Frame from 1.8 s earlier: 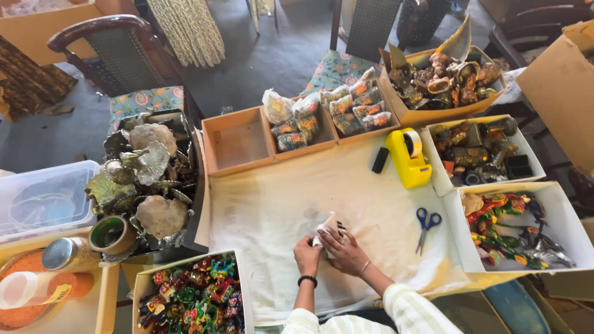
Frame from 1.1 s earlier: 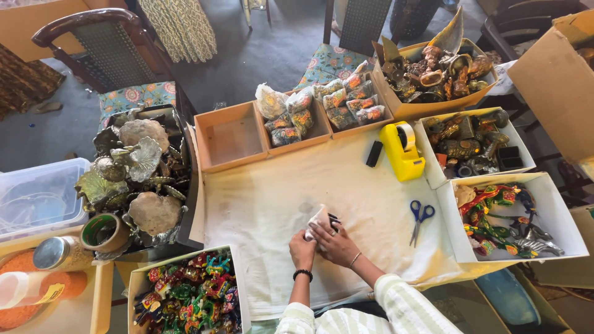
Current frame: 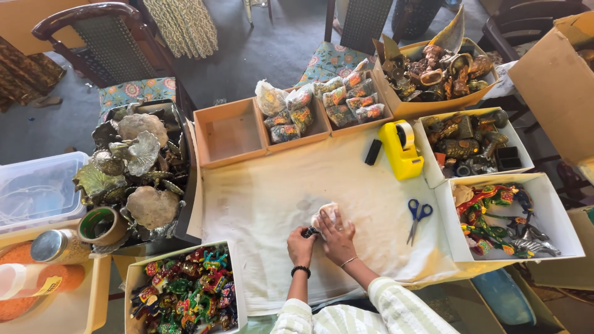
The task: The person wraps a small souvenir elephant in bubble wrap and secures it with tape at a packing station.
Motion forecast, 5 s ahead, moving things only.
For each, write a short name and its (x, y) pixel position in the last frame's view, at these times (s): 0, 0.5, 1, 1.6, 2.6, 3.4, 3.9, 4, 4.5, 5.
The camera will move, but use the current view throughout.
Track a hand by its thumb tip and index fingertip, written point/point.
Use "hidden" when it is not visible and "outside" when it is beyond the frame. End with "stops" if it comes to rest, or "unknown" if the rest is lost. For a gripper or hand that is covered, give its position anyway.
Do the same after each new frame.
right hand: (325, 239)/(319, 218) (327, 242)/(321, 220) (320, 242)/(322, 218) (321, 249)/(321, 220) (322, 247)/(320, 224) (322, 252)/(315, 227) (323, 251)/(321, 232) (324, 244)/(322, 223) stops

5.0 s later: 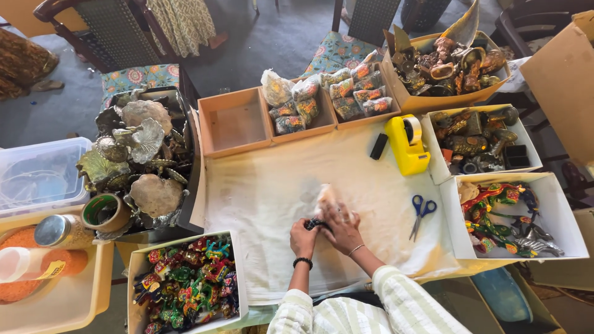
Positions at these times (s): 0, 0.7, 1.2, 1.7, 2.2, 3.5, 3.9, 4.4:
small black painted elephant figurine: (316, 222) (311, 222) (317, 215) (316, 217) (315, 214) (324, 216) (330, 216) hidden
white cloth: (326, 201) (318, 206) (310, 208) (323, 200) (326, 201) (339, 198) (323, 210) (325, 196)
left hand: (319, 226)/(310, 222) (315, 226)/(308, 221) (315, 227)/(305, 220) (317, 225)/(307, 221) (315, 225)/(304, 221) (328, 224)/(324, 217) (329, 231)/(330, 227) (330, 235)/(330, 229)
right hand: (323, 230)/(323, 209) (330, 236)/(318, 216) (324, 244)/(306, 220) (320, 229)/(331, 203) (325, 227)/(325, 213) (341, 216)/(343, 208) (337, 225)/(334, 218) (318, 218)/(311, 209)

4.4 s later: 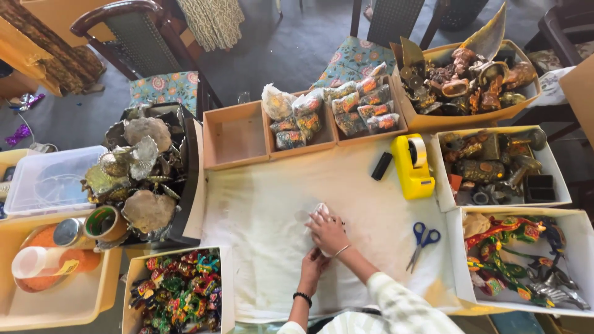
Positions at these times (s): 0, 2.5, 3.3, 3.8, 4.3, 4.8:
white cloth: (320, 214) (328, 214) (329, 216) (336, 211) (357, 224) (335, 224)
left hand: (324, 252)/(326, 245) outside outside (316, 241)/(296, 227) (337, 235)/(326, 214) (321, 234)/(322, 223)
right hand: (311, 235)/(305, 225) (331, 222)/(323, 204) (335, 227)/(325, 206) (333, 218)/(336, 216) (347, 223)/(350, 222) (338, 253)/(330, 221)

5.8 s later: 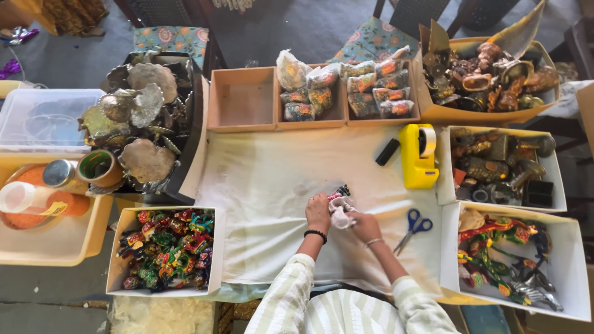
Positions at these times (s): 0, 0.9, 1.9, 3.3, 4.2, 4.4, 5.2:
small black painted elephant figurine: (338, 195) hidden (335, 195) (332, 205) (322, 203) (331, 201) (317, 207)
white cloth: (341, 212) (341, 190) (332, 208) (348, 202) (338, 203) (340, 212) (329, 198)
left hand: (323, 205)/(324, 201) (323, 204)/(323, 199) (321, 209)/(319, 204) stops
right hand: (351, 219)/(347, 213) (337, 228)/(321, 184) (339, 220)/(326, 198) (347, 214)/(345, 206) (339, 217)/(335, 198) (350, 226)/(338, 207) (324, 225)/(322, 190)

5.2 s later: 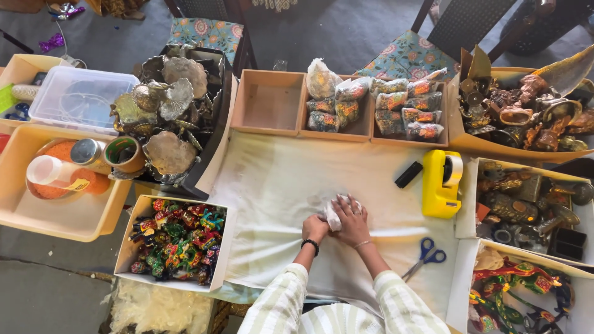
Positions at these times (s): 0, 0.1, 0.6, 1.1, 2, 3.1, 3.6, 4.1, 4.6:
small black painted elephant figurine: (324, 220) (322, 221) hidden hidden hidden (340, 207) (343, 202) (346, 216) (349, 229)
white cloth: (337, 213) (336, 216) (340, 214) (334, 203) (335, 208) (354, 202) (355, 195) (348, 207) (369, 223)
left hand: (329, 224)/(326, 221) (326, 225)/(324, 220) (331, 288)/(336, 267) (372, 322)/(379, 316) (304, 268)/(303, 248) (334, 225)/(334, 212) (338, 203)/(336, 199) (339, 203)/(339, 205) (341, 205)/(343, 205)
right hand: (328, 239)/(330, 204) (327, 232)/(334, 203) (329, 223)/(342, 203) (328, 214)/(336, 192) (328, 216)/(339, 193) (355, 217)/(351, 195) (359, 209)/(357, 190) (349, 229)/(346, 203) (373, 233)/(371, 219)

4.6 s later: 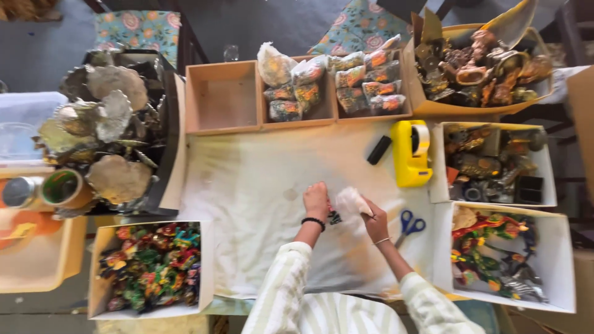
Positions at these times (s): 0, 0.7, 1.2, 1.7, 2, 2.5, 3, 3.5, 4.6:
small black painted elephant figurine: (332, 213) (329, 206) (327, 201) (326, 199) (326, 198) (325, 196) hidden hidden (322, 196)
white cloth: (351, 203) (336, 194) (340, 216) (330, 198) (330, 204) (338, 220) (330, 197) (323, 197) (347, 193)
left hand: (320, 192)/(321, 191) (321, 191)/(321, 185) (320, 194)/(321, 188) (324, 188)/(323, 188) (320, 185)/(322, 185) (317, 185)/(320, 183) (325, 187)/(326, 187) (317, 214)/(317, 199) (310, 209)/(309, 190)
right hand: (356, 213)/(353, 200) (326, 220)/(323, 193) (342, 224)/(336, 213) (323, 211)/(328, 189) (336, 225)/(329, 208) (348, 228)/(336, 220) (328, 211)/(329, 185) (329, 207)/(324, 189) (354, 198)/(352, 192)

